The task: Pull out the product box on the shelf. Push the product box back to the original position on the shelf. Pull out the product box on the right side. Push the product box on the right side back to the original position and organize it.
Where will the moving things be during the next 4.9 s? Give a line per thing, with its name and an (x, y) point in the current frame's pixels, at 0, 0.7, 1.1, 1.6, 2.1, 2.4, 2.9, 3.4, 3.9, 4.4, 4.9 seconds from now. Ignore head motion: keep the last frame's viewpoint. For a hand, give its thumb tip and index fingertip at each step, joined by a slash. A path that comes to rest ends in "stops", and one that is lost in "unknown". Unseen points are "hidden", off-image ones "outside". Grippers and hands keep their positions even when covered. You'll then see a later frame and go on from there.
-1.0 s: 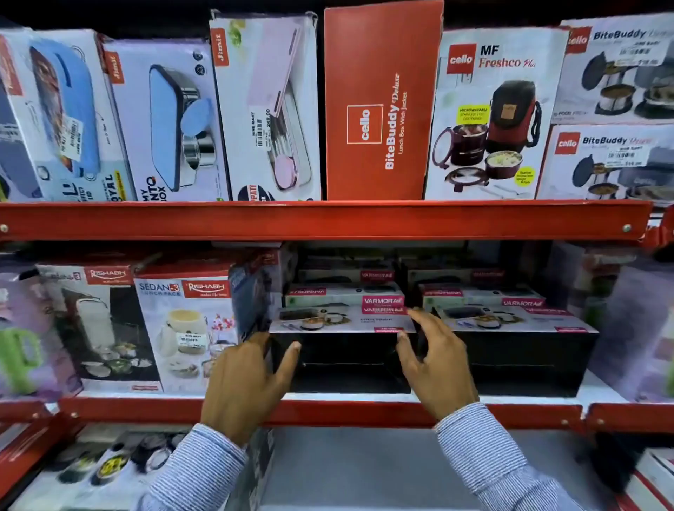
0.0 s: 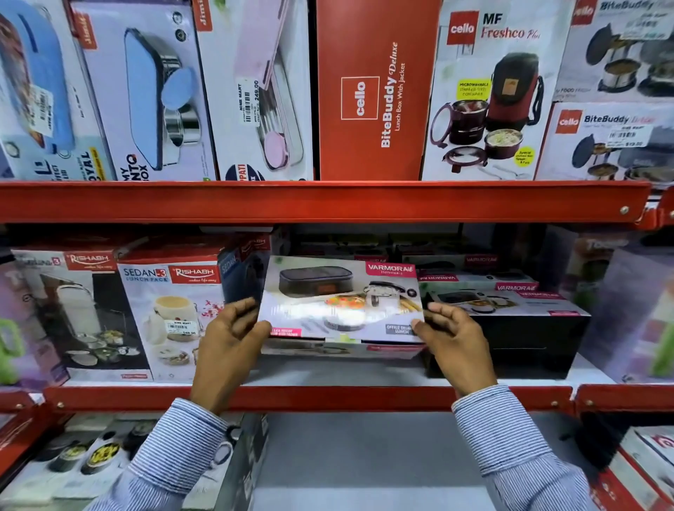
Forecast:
Varmora lunch box carton: (341, 308) (336, 337) (336, 340) (330, 339) stops
Varmora lunch box carton: (511, 334) (511, 334) (511, 334) (511, 334) (511, 334) (505, 334) (534, 311) (499, 321) (490, 337) (496, 341) (499, 342)
left hand: (267, 325)/(256, 301) (268, 373)/(262, 346) (273, 374)/(254, 336) (412, 356)/(392, 293) (500, 347)/(444, 312) (483, 313)/(432, 310) (481, 286)/(457, 312) (451, 348)/(436, 318) (449, 365)/(427, 337) (453, 364)/(441, 348) (449, 368)/(439, 354)
right hand: (413, 324)/(423, 308) (395, 363)/(404, 341) (400, 368)/(408, 342) (478, 355)/(503, 304) (583, 337)/(600, 309) (588, 306)/(578, 302) (630, 293)/(608, 309) (575, 357)/(580, 330) (562, 371)/(562, 343) (566, 375)/(561, 347) (572, 377)/(567, 350)

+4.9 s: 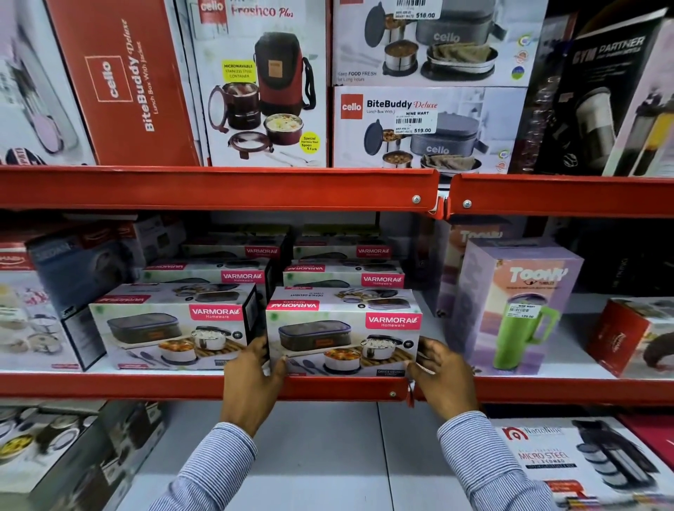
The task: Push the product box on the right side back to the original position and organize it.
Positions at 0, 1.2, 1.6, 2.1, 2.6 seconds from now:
Varmora lunch box carton: (343, 333) (328, 332) stops
left hand: (281, 358)/(277, 344) (105, 368)/(75, 311) (114, 356)/(104, 328) (111, 353)/(112, 337) (104, 352)/(110, 342)
right hand: (405, 368)/(410, 341) (177, 356)/(219, 310) (207, 363)/(251, 332) (216, 366)/(251, 336) (211, 371)/(251, 341)

